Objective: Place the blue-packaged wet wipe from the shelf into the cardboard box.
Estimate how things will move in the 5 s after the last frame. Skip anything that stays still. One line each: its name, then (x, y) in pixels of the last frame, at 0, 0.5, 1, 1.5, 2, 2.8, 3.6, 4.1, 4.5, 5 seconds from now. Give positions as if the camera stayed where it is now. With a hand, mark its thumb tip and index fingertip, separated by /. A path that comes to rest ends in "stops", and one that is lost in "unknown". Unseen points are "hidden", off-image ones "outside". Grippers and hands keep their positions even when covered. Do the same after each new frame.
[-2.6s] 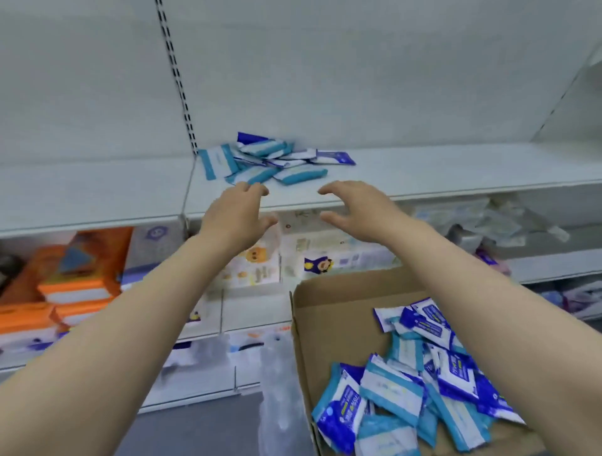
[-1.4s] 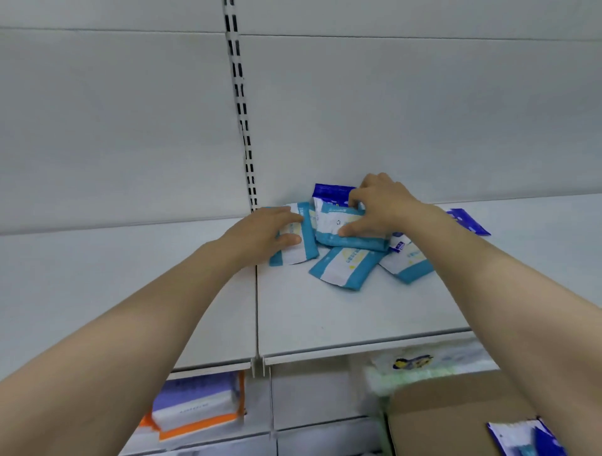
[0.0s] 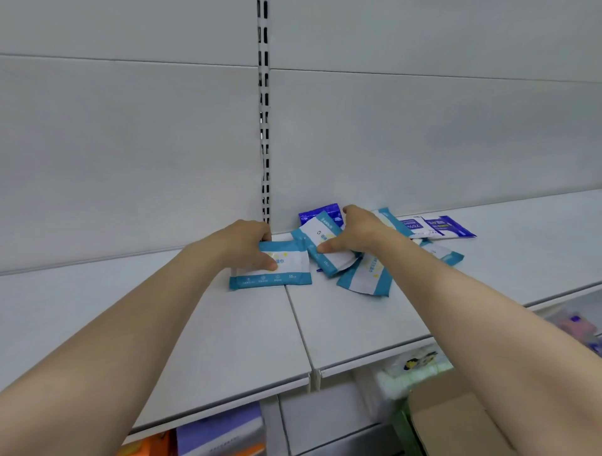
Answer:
teal and white wipe pack: (273, 264) (305, 242) (321, 249) (300, 266) (343, 339) outside outside outside stops
teal and white wipe pack: (325, 243) (365, 194) (393, 206) (361, 224) (407, 273) outside outside (464, 431) stops
left hand: (278, 264)/(269, 246) (307, 241)/(300, 231) (329, 245)/(324, 222) (309, 265)/(281, 239) (361, 361)/(312, 317) outside outside outside outside (468, 434)/(397, 343)
right hand: (316, 246)/(341, 216) (356, 200)/(373, 184) (387, 211)/(395, 199) (367, 231)/(372, 210) (440, 315)/(446, 266) outside outside outside/(558, 446) outside (553, 400)/(524, 325)

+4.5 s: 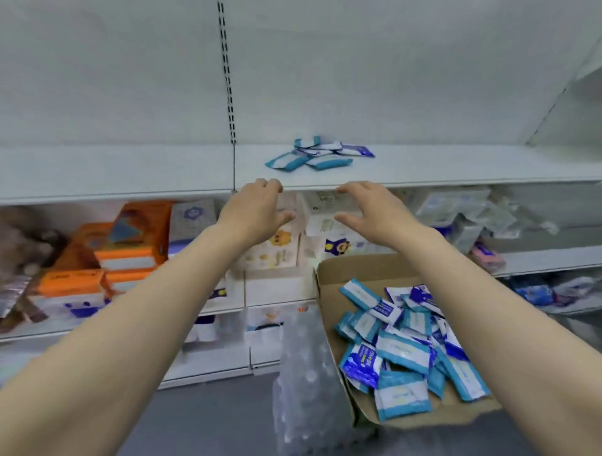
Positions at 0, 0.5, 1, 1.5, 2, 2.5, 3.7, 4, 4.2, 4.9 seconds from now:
teal and white wipe pack bunch: (288, 161) (288, 161) (288, 161) (288, 160) (273, 150) (284, 127) (287, 152) (304, 198) (343, 223) (477, 343)
teal and white wipe pack bunch: (329, 162) (329, 162) (319, 164) (325, 172) (303, 135) (320, 114) (331, 160) (362, 213) (399, 237) (530, 314)
left hand: (295, 212)/(280, 187) (255, 153)/(242, 132) (291, 148)/(283, 138) (294, 165)/(285, 153) (277, 161)/(278, 145) (286, 142)/(283, 134) (291, 166)/(284, 144) (306, 210)/(297, 187) (334, 235)/(325, 212) (453, 359)/(442, 336)
right hand: (336, 213)/(337, 187) (294, 151)/(298, 134) (318, 155)/(323, 158) (318, 170)/(333, 162) (299, 134)/(310, 137) (317, 116)/(326, 116) (331, 165)/(346, 159) (356, 219)/(372, 211) (387, 240)/(401, 232) (498, 326)/(503, 317)

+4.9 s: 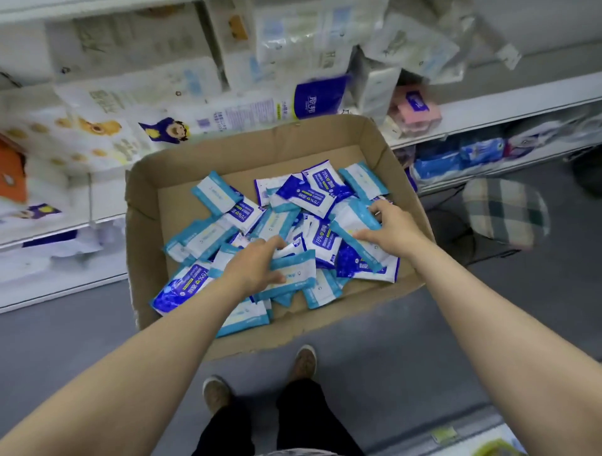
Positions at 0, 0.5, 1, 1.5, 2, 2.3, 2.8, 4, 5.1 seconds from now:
teal and white wipe pack bunch: (287, 274) (293, 295) (287, 302) stops
teal and white wipe pack bunch: (360, 232) (359, 265) (360, 270) stops
dark blue alcohol wipe pack: outside outside outside outside outside outside outside outside (270, 267)
dark blue alcohol wipe pack: outside outside outside outside outside outside outside outside (342, 232)
left hand: (285, 279)/(282, 249) (289, 293)/(288, 264) (220, 114)/(196, 74) outside outside outside outside outside (268, 267)/(262, 253)
right hand: (351, 233)/(366, 217) (352, 247)/(365, 235) (292, 77)/(292, 45) outside outside outside outside outside (330, 234)/(330, 216)

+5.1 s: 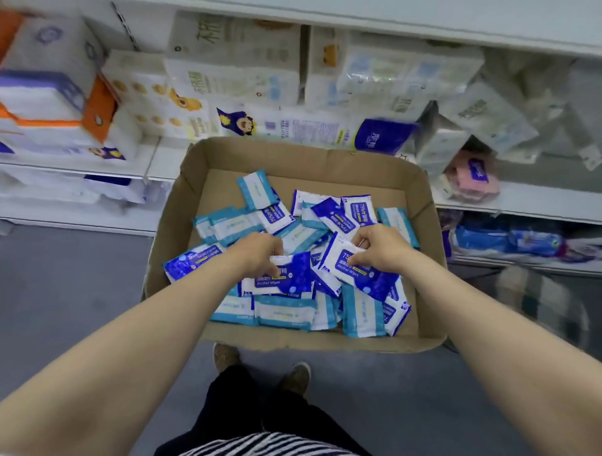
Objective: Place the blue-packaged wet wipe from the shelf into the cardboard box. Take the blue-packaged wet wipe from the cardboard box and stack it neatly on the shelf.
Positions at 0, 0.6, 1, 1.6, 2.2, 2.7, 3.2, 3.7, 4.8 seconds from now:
teal and white wipe pack: (235, 227) (235, 227) (235, 227) (236, 222) (228, 179) (221, 176) stops
teal and white wipe pack: (257, 190) (257, 190) (256, 190) (263, 181) (271, 177) (263, 183) stops
dark blue alcohol wipe pack: (279, 274) (272, 287) stops
dark blue alcohol wipe pack: (358, 267) (341, 300) stops
dark blue alcohol wipe pack: (275, 216) (275, 216) (275, 216) (275, 216) (275, 216) (275, 216) (266, 218) (294, 188) (334, 188)
dark blue alcohol wipe pack: (359, 212) (359, 212) (359, 212) (359, 212) (359, 212) (359, 212) (359, 212) (359, 212) (379, 192)
left hand: (277, 273)/(276, 258) (272, 247)/(270, 231) (243, 208)/(240, 202) (234, 220)/(231, 215) (229, 193)/(231, 178) (235, 196)/(231, 181) (250, 200)/(257, 186) (274, 189)/(269, 188) (329, 176)/(324, 171)
right hand: (346, 265)/(353, 248) (319, 237)/(329, 223) (260, 190)/(276, 194) (261, 183)/(270, 176) (271, 178)/(277, 169) (268, 202)/(285, 180) (263, 215)/(286, 199) (285, 191)/(292, 189) (385, 187)/(380, 180)

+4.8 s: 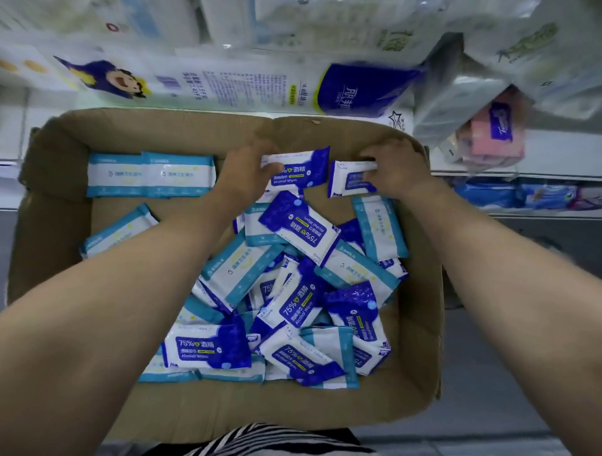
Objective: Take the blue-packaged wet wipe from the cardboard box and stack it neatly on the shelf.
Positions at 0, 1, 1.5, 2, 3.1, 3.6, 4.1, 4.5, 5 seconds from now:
dark blue alcohol wipe pack: (300, 226) (308, 225) (321, 208) (309, 215) (276, 236) (288, 243) (354, 177) stops
dark blue alcohol wipe pack: hidden hidden hidden (242, 230) (217, 223) (215, 224) (279, 179) (288, 175) (288, 176)
teal and white wipe pack: (263, 224) (263, 224) (263, 224) (263, 224) (263, 224) (263, 224) (263, 224) (263, 224) (304, 230)
teal and white wipe pack: (379, 227) (379, 227) (379, 227) (379, 227) (379, 227) (379, 227) (379, 227) (379, 227) (366, 230)
left hand: (279, 164)/(273, 153) (276, 203)/(272, 180) (267, 225)/(247, 193) (254, 218)/(247, 209) (209, 227)/(201, 202) (208, 227)/(202, 211) (268, 171)/(272, 148) (305, 209)/(309, 182) (294, 229)/(288, 201)
right hand: (366, 172)/(360, 158) (310, 231)/(322, 215) (317, 220)/(332, 186) (303, 229)/(311, 208) (272, 242)/(266, 193) (281, 238)/(289, 219) (356, 169)/(357, 147) (359, 194)/(359, 172) (355, 233)/(370, 207)

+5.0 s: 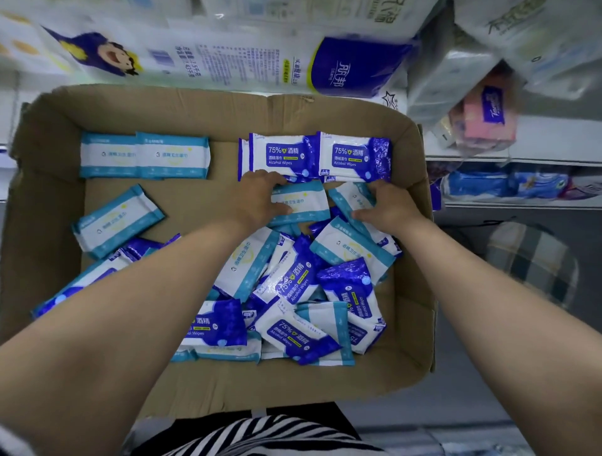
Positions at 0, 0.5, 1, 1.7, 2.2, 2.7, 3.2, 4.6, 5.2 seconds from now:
teal and white wipe pack: (299, 202) (263, 201) (105, 172) (89, 152) (114, 150) (107, 151) stops
teal and white wipe pack: (361, 210) (341, 183) (194, 164) (148, 148) (176, 148) (182, 151) stops
teal and white wipe pack: (118, 221) (118, 221) (118, 221) (118, 221) (118, 221) (119, 219) (109, 214) (97, 205) (96, 204)
teal and white wipe pack: (245, 262) (245, 262) (245, 262) (245, 262) (245, 262) (214, 214) (193, 194) (181, 195) (187, 197)
left hand: (290, 209)/(283, 182) (264, 201)/(258, 183) (125, 171)/(118, 156) (125, 179)/(118, 151) (122, 180)/(117, 136) (130, 214)/(113, 197) (121, 201)/(125, 187) (122, 194)/(128, 181) (172, 272)/(179, 262)
right hand: (350, 212)/(365, 188) (343, 183)/(347, 164) (216, 164)/(217, 151) (161, 183)/(170, 140) (192, 180)/(193, 140) (200, 225)/(224, 205) (195, 198)/(201, 187) (187, 188)/(190, 172) (225, 241)/(223, 228)

